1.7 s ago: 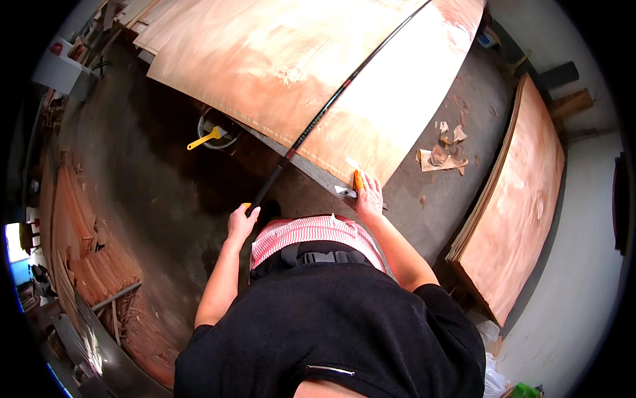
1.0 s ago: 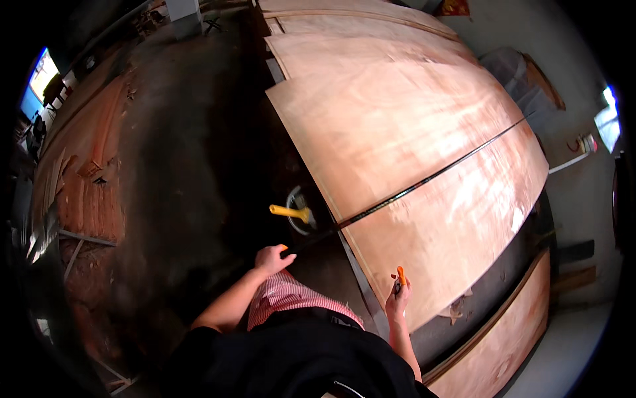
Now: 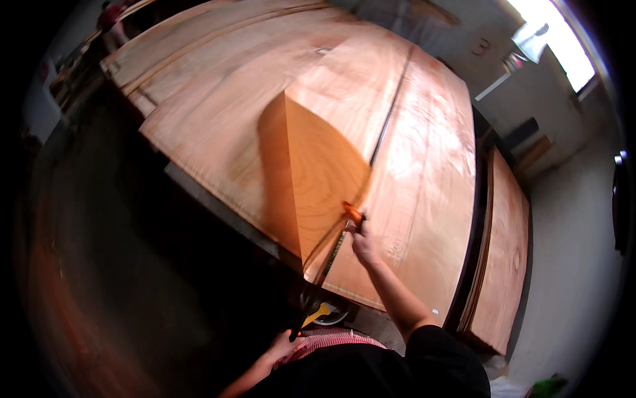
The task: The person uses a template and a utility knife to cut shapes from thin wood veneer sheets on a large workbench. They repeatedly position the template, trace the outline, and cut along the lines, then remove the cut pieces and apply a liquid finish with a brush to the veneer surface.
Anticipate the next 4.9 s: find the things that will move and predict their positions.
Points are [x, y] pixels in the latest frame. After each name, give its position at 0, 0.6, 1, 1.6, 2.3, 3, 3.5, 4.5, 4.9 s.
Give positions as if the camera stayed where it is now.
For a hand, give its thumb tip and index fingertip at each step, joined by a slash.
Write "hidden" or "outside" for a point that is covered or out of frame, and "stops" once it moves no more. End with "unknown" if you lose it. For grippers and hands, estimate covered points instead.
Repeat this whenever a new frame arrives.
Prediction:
long black rod with green end cap: [373, 164] [312, 293] hidden hidden hidden hidden hidden [305, 287] [305, 287]
slim dark metal knife: [359, 221] [389, 301] [390, 304] [400, 329] [415, 344] [429, 335] [435, 337] [429, 330] [424, 335]
large thin wood veneer sheet: [383, 169] [394, 177] [395, 183] [399, 184] [392, 189] [408, 199] [418, 198] [387, 199] [387, 199]
left hand: [303, 338]/[296, 334] [310, 302]/[297, 296] [316, 268]/[306, 271] [303, 265]/[298, 266] [303, 297]/[298, 300] [362, 293]/[356, 298] [374, 287]/[367, 291] [300, 302]/[292, 290] [303, 319]/[298, 323]
right hand: [346, 225]/[345, 212] [386, 294]/[381, 288] [383, 309]/[377, 304] [409, 322]/[412, 317] [412, 339]/[411, 335] [436, 329]/[437, 325] [438, 332]/[440, 327] [429, 324]/[425, 320] [422, 329]/[418, 324]

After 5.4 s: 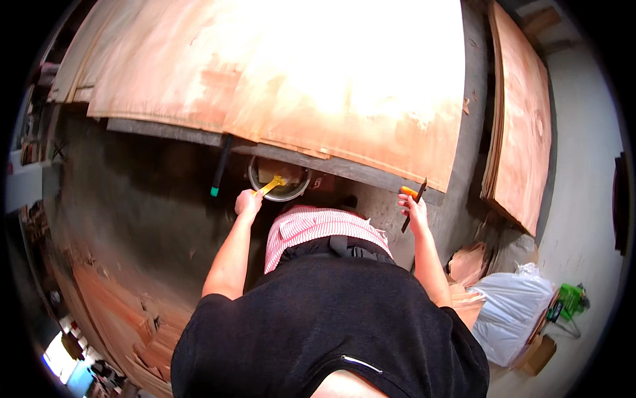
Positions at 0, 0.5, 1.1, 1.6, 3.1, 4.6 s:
yellow-handled brush: [269, 186] [262, 200] [424, 38] [441, 5] [304, 204] [468, 81]
slim dark metal knife: [414, 205] [425, 198] [440, 156] [438, 163] [458, 238] [496, 167]
left hand: [262, 192]/[257, 201] [237, 214]/[240, 222] [366, 45]/[368, 54] [423, 3]/[418, 7] [285, 218]/[292, 218] [423, 97]/[422, 101]
right hand: [409, 196]/[404, 191] [421, 192]/[415, 186] [438, 148]/[430, 155] [433, 158]/[431, 165] [465, 224]/[460, 222] [496, 159]/[491, 158]

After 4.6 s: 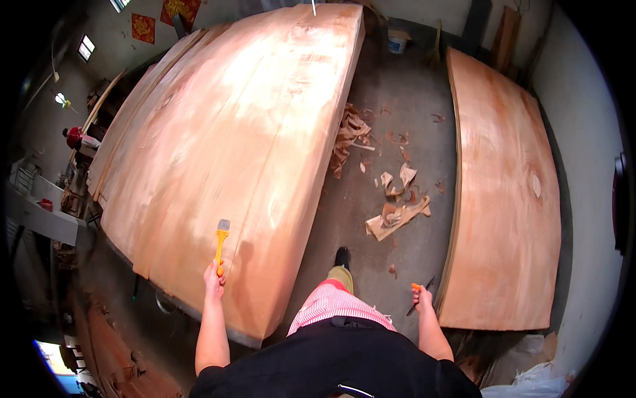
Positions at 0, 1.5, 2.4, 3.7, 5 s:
yellow-handled brush: [221, 244] [314, 44] [305, 60] [305, 65] [263, 192]
slim dark metal knife: [420, 297] [420, 102] [403, 94] [401, 97] [369, 100]
left hand: [213, 261]/[220, 262] [310, 45]/[308, 49] [302, 62]/[300, 67] [299, 69]/[299, 72] [262, 198]/[261, 205]
right hand: [422, 285]/[414, 285] [417, 99]/[413, 101] [397, 92]/[396, 97] [396, 96]/[394, 101] [370, 103]/[372, 105]

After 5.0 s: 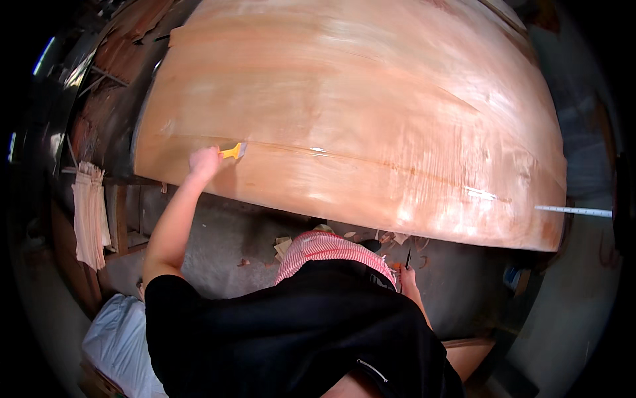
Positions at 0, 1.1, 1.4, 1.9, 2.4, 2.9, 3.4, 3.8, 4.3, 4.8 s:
yellow-handled brush: [232, 152] [201, 301] [180, 285] [142, 275] [102, 224] [107, 145] [127, 93] [137, 86] [149, 78] [149, 78]
slim dark metal knife: [407, 262] [367, 253] [320, 230] [227, 182] [152, 140] [162, 126] [160, 131] [154, 130] [149, 128] [183, 64]
large thin wood veneer sheet: [348, 134] [348, 134] [348, 134] [348, 134] [348, 134] [348, 134] [348, 134] [348, 134] [348, 134] [296, 123]
left hand: [220, 155]/[214, 155] [205, 305]/[210, 302] [189, 289]/[193, 285] [156, 281]/[160, 278] [113, 238]/[117, 236] [114, 155]/[118, 155] [134, 103]/[136, 106] unknown
right hand: [401, 264]/[400, 265] [363, 260]/[365, 260] [333, 245]/[333, 244] [210, 217]/[213, 214] [155, 130]/[156, 128] [166, 121]/[165, 110] [160, 133]/[167, 119] [156, 130]/[163, 118] [152, 126]/[159, 115] [181, 63]/[186, 60]

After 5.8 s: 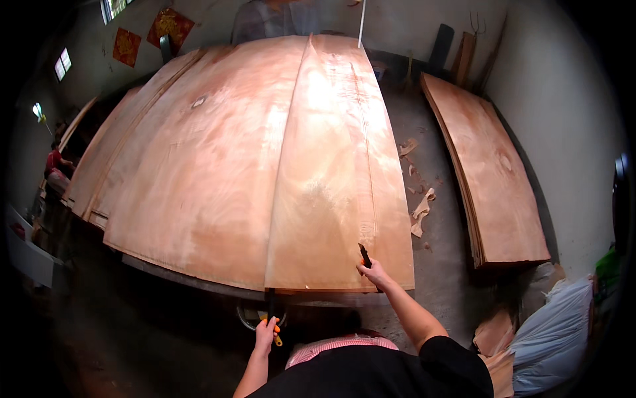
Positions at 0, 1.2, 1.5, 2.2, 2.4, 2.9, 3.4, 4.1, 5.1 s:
long black rod with green end cap: [271, 303] [406, 293] [482, 281] [552, 266] [560, 256] [567, 254] [567, 256] hidden [550, 261]
slim dark metal knife: [366, 258] [405, 255] [478, 258] [544, 263] [553, 255] [566, 239] [565, 244] [554, 254] [548, 250]
large thin wood veneer sheet: [338, 174] [366, 171] [413, 171] [488, 178] [496, 176] [514, 185] [522, 190] [513, 189] [494, 213]
left hand: [274, 318]/[278, 321] [343, 324]/[341, 320] [393, 293]/[390, 294] [448, 257]/[444, 270] [459, 247]/[460, 252] [479, 242]/[479, 240] [502, 243]/[500, 242] [505, 262]/[502, 263] [489, 265]/[488, 266]
right hand: [357, 266]/[361, 268] [393, 261]/[391, 261] [476, 251]/[477, 258] [549, 252]/[550, 259] [556, 243]/[557, 249] [563, 242]/[564, 247] [561, 246]/[562, 249] [553, 255]/[553, 254] [545, 251]/[547, 250]

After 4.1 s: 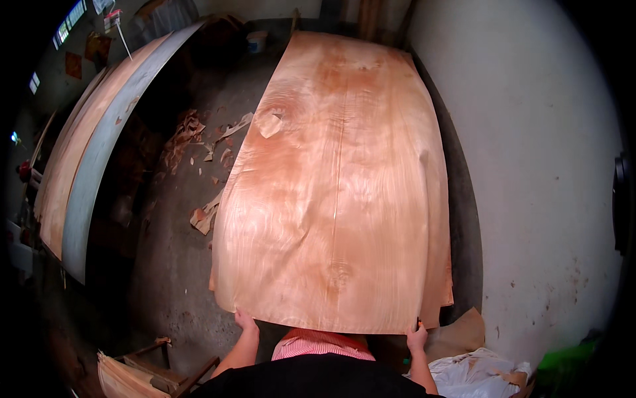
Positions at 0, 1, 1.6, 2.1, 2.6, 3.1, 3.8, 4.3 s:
long black rod with green end cap: hidden [423, 326] [417, 329] [411, 329] [403, 329] [420, 336] [439, 241] [372, 212]
slim dark metal knife: [418, 324] [429, 301] [424, 306] [418, 306] [411, 309] hidden hidden hidden
large thin wood veneer sheet: [336, 179] [320, 216] [313, 221] [317, 226] [326, 236] [348, 214] [371, 190] [351, 182]
left hand: [237, 306]/[242, 305] [261, 295]/[263, 296] [265, 299]/[266, 298] [263, 300]/[265, 300] [264, 305]/[265, 309] [339, 319]/[337, 307] [343, 319]/[340, 315] [280, 317]/[276, 313]
right hand: [410, 327]/[418, 323] [420, 302]/[430, 299] [415, 308]/[427, 303] [409, 310]/[420, 304] [402, 312]/[415, 307] [414, 344]/[418, 348] [426, 359]/[429, 363] [398, 350]/[399, 355]

